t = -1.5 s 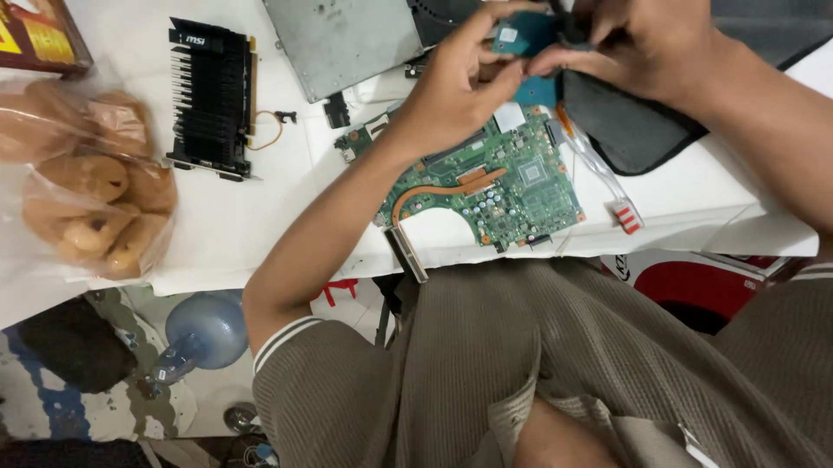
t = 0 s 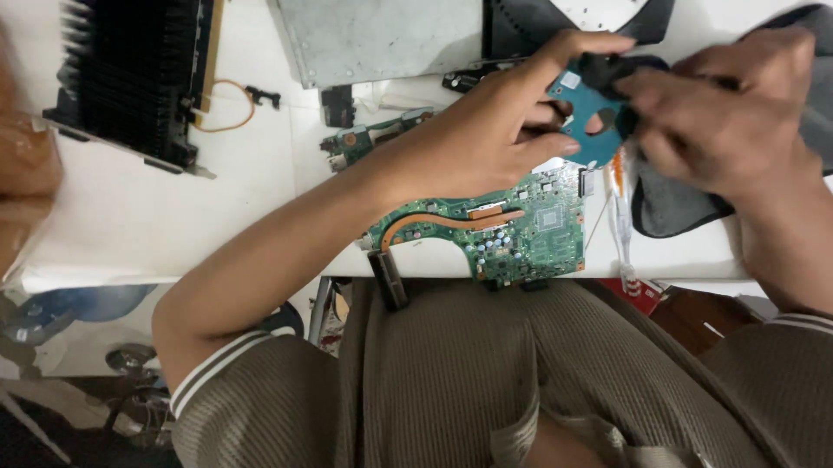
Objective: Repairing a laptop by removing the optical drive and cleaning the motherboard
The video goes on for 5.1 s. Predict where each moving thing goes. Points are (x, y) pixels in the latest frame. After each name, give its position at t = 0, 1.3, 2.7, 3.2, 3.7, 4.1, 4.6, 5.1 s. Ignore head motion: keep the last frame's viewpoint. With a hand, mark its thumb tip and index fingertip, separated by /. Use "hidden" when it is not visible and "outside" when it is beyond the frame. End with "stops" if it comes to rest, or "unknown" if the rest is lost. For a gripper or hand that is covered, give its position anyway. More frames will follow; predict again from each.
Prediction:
small blue circuit board: (588, 114) (592, 125) (607, 136) (600, 131) (592, 126) (619, 49) (611, 44) (604, 42)
dark grey microfiber cloth: (722, 137) (699, 168) (724, 168) (715, 158) (700, 143) (719, 154) (763, 152) (758, 142)
left hand: (580, 145)/(634, 55) (574, 156)/(597, 80) (575, 148)/(596, 151) unknown
right hand: (634, 106)/(617, 108) (680, 112)/(631, 101) (734, 92)/(727, 98) unknown

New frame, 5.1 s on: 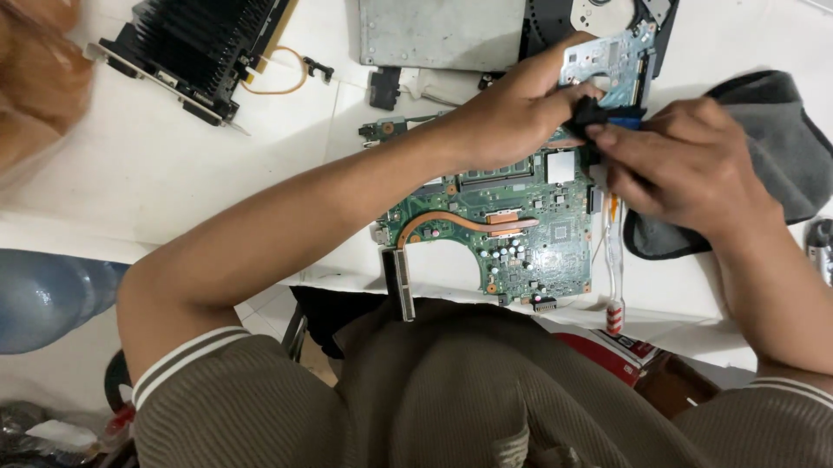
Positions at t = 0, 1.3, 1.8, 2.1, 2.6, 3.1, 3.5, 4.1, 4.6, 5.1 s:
small blue circuit board: (607, 78) (602, 98) (603, 85) (604, 87) (594, 98) (591, 94) (599, 100) (588, 132) stops
dark grey microfiber cloth: (729, 162) (739, 170) (753, 174) (758, 172) (758, 177) (752, 175) (749, 177) (735, 200) (727, 191) (733, 193)
left hand: (592, 86)/(607, 41) (591, 118)/(624, 75) (599, 106)/(595, 52) (610, 105)/(593, 50) (588, 142)/(594, 54) (599, 132)/(589, 74) (596, 144)/(639, 74) (654, 141)/(641, 122) (629, 130)/(637, 114) (623, 122)/(629, 115)
right hand: (607, 158)/(604, 142) (622, 155)/(621, 132) (607, 163)/(595, 150) (609, 152)/(602, 137) (609, 161)/(604, 142) (645, 138)/(617, 116) (644, 143)/(616, 132) (672, 174)/(687, 177) (654, 161)/(669, 157) (668, 144)/(676, 163)

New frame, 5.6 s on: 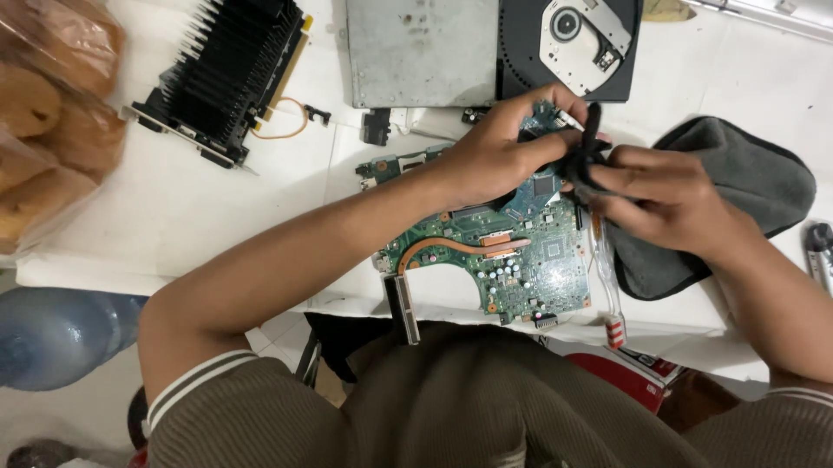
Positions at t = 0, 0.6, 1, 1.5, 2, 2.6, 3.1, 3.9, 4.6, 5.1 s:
left hand: (579, 138)/(583, 131) (573, 132)/(584, 125) (578, 134)/(587, 129) (563, 131)/(584, 128) (572, 132)/(579, 128) (571, 132)/(584, 135) (571, 134)/(584, 134) (559, 134)/(590, 130) (585, 131)/(589, 134) (586, 132)/(595, 132)
right hand: (597, 196)/(584, 169) (594, 186)/(569, 183) (595, 181)/(577, 191) (600, 172)/(576, 169) (607, 167)/(583, 152) (576, 199)/(540, 189) (574, 197)/(545, 183) (610, 164)/(574, 155) (571, 201)/(550, 183) (580, 190)/(546, 173)

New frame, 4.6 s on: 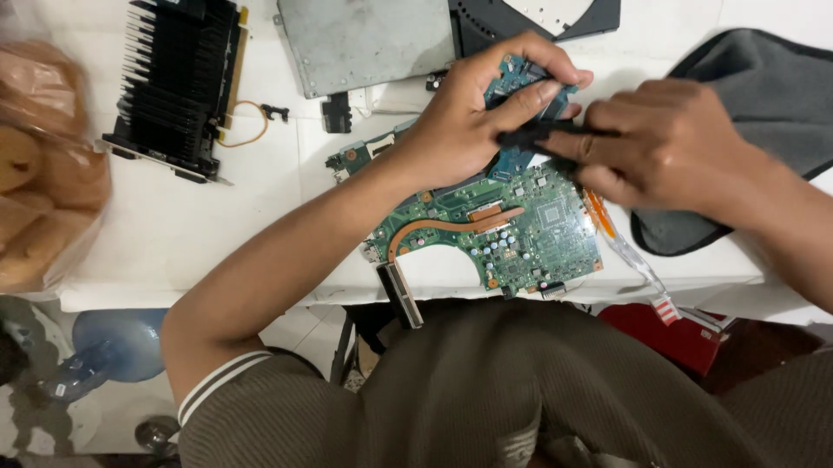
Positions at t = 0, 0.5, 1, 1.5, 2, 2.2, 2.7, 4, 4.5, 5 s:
small blue circuit board: (526, 112) (522, 114) (532, 104) (540, 111) (546, 156) stops
dark grey microfiber cloth: (729, 140) (720, 137) (703, 122) (710, 119) (714, 129) (720, 130) (710, 123) stops
left hand: (558, 81)/(568, 82) (557, 84)/(576, 79) (555, 91)/(565, 56) (564, 118)/(573, 104) (564, 173)/(542, 181) (569, 176)/(529, 175) (567, 185)/(540, 187) (563, 175)/(514, 169) (559, 180)/(525, 184) (563, 171)/(522, 177)
right hand: (571, 158)/(545, 141) (581, 144)/(540, 130) (634, 111)/(599, 102) (705, 108)/(702, 71) (628, 189)/(581, 184) (623, 208)/(584, 207) (630, 189)/(584, 189) (606, 203)/(578, 205) (615, 206)/(579, 202) (622, 192)/(583, 187)

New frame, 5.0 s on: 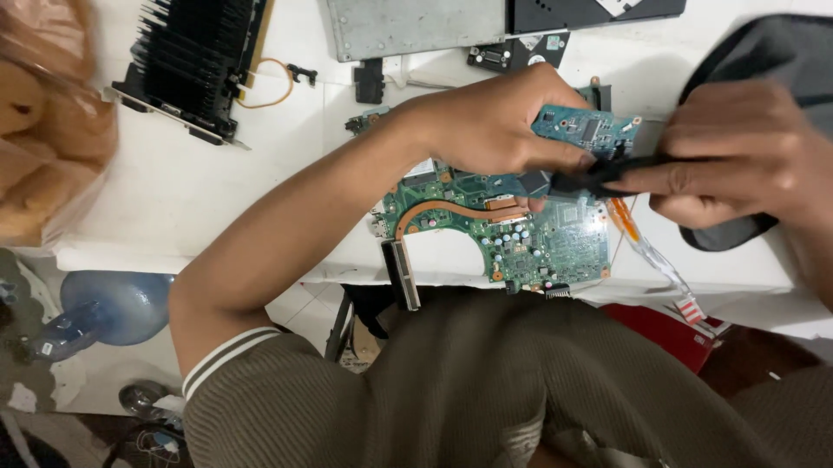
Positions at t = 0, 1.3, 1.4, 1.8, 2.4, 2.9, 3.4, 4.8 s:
dark grey microfiber cloth: (755, 130) (750, 133) (746, 125) (747, 123) (746, 130) (743, 129) (744, 131) (736, 131)
right hand: (653, 191)/(612, 183) (629, 235)/(592, 211) (644, 194)/(606, 194) (644, 190)/(603, 189) (637, 206)/(595, 200) (634, 213)/(591, 201) (633, 205)/(591, 201) (625, 192)/(590, 196)

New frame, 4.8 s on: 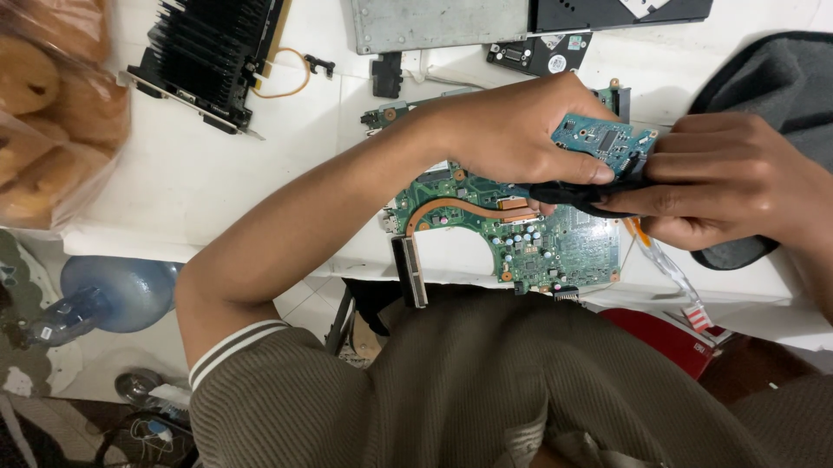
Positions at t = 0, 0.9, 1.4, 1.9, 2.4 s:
left hand: (613, 180)/(567, 172) (610, 179)/(571, 173) (612, 179)/(588, 183) (607, 180)/(568, 174) (607, 181)/(581, 182)

